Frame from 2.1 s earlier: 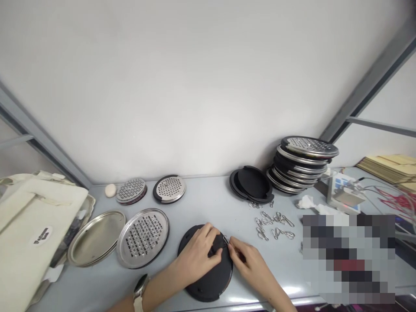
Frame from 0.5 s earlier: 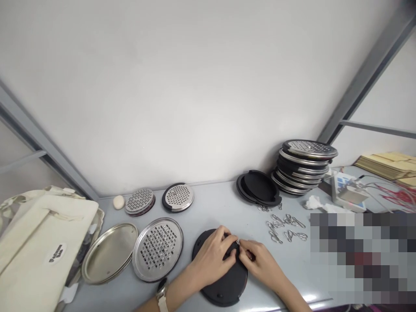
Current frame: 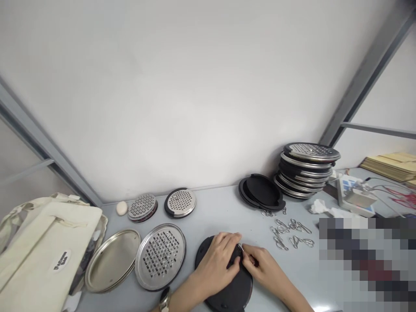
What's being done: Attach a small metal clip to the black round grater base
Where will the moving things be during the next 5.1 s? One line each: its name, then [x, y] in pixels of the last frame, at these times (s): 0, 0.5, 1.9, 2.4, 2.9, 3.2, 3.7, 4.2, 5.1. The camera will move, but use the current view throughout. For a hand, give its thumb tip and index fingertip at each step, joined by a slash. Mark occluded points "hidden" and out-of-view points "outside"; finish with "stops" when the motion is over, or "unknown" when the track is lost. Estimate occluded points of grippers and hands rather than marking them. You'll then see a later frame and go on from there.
left hand: [235, 259]/[245, 237] [235, 256]/[246, 243] [233, 256]/[241, 243] [235, 256]/[239, 241] [235, 256]/[239, 242] [234, 256]/[239, 242] [235, 255]/[240, 242] [236, 254]/[241, 247] [234, 254]/[240, 244]
right hand: [243, 255]/[253, 264] [242, 254]/[249, 265] [242, 248]/[238, 251] [241, 248]/[238, 250] [242, 250]/[242, 255] [242, 251]/[243, 256] [243, 253]/[242, 255] [243, 253]/[242, 255] [244, 253]/[245, 257]

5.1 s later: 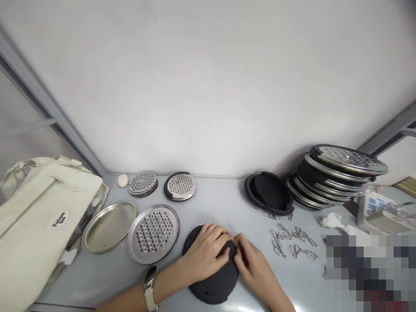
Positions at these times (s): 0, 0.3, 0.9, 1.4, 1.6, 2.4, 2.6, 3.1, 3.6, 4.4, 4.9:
left hand: [227, 248]/[235, 241] [227, 248]/[235, 241] [229, 246]/[234, 241] [228, 244]/[230, 245] [229, 245]/[230, 243] [227, 244]/[231, 245] [227, 243]/[230, 244] [223, 237]/[226, 240] [228, 247]/[232, 238] [230, 250]/[238, 240] [231, 250]/[239, 241]
right hand: [237, 249]/[237, 253] [237, 249]/[237, 253] [240, 247]/[232, 245] [237, 247]/[227, 246] [237, 247]/[227, 246] [235, 245]/[230, 239] [236, 245]/[229, 241] [237, 245]/[231, 247] [236, 245]/[237, 254] [236, 247]/[238, 257] [235, 249]/[240, 260]

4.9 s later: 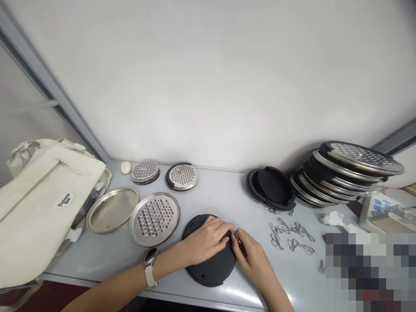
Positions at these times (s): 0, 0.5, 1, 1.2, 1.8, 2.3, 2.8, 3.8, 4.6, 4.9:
right hand: [233, 238]/[237, 249] [235, 239]/[238, 248] [237, 240]/[235, 244] [237, 240]/[236, 245] [235, 239]/[235, 243] [234, 240]/[235, 245] [234, 240]/[236, 247] [232, 240]/[234, 247] [232, 238]/[231, 241] [233, 237]/[232, 242]

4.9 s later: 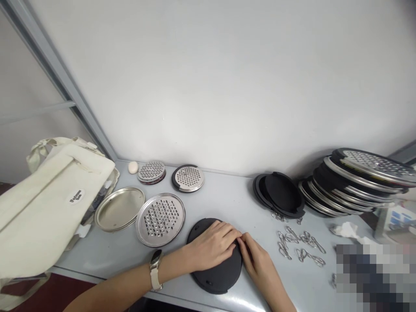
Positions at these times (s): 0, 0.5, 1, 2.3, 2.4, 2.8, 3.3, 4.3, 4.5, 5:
left hand: [235, 245]/[243, 239] [236, 245]/[242, 240] [234, 245]/[242, 242] [236, 246]/[238, 244] [236, 246]/[238, 246] [229, 233]/[232, 236] [230, 238]/[233, 237] [235, 244]/[240, 239] stops

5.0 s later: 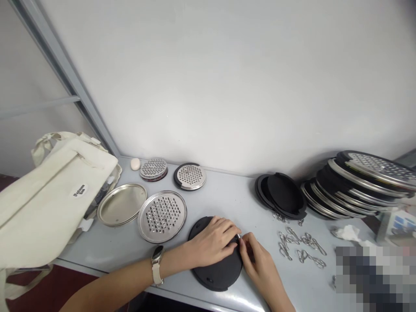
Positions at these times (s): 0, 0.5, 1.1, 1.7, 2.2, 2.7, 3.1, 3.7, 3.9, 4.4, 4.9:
left hand: [237, 243]/[242, 237] [237, 244]/[242, 237] [236, 243]/[244, 239] [237, 243]/[242, 240] [237, 243]/[241, 241] [237, 244]/[243, 239] [237, 243]/[244, 238] [237, 244]/[245, 238] [237, 243]/[244, 239] [237, 244]/[243, 239] [228, 236]/[236, 238]

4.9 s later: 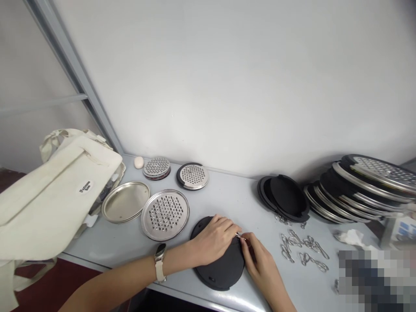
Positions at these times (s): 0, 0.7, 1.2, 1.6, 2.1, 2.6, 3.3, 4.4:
left hand: [231, 236]/[239, 239] [239, 242]/[241, 237] [241, 244]/[246, 236] stops
right hand: [242, 242]/[239, 244] [243, 244]/[243, 252] [244, 245]/[246, 255] [243, 246]/[245, 254] [243, 246]/[243, 253] [242, 247]/[244, 255] [242, 247]/[244, 254] [244, 245]/[239, 245]

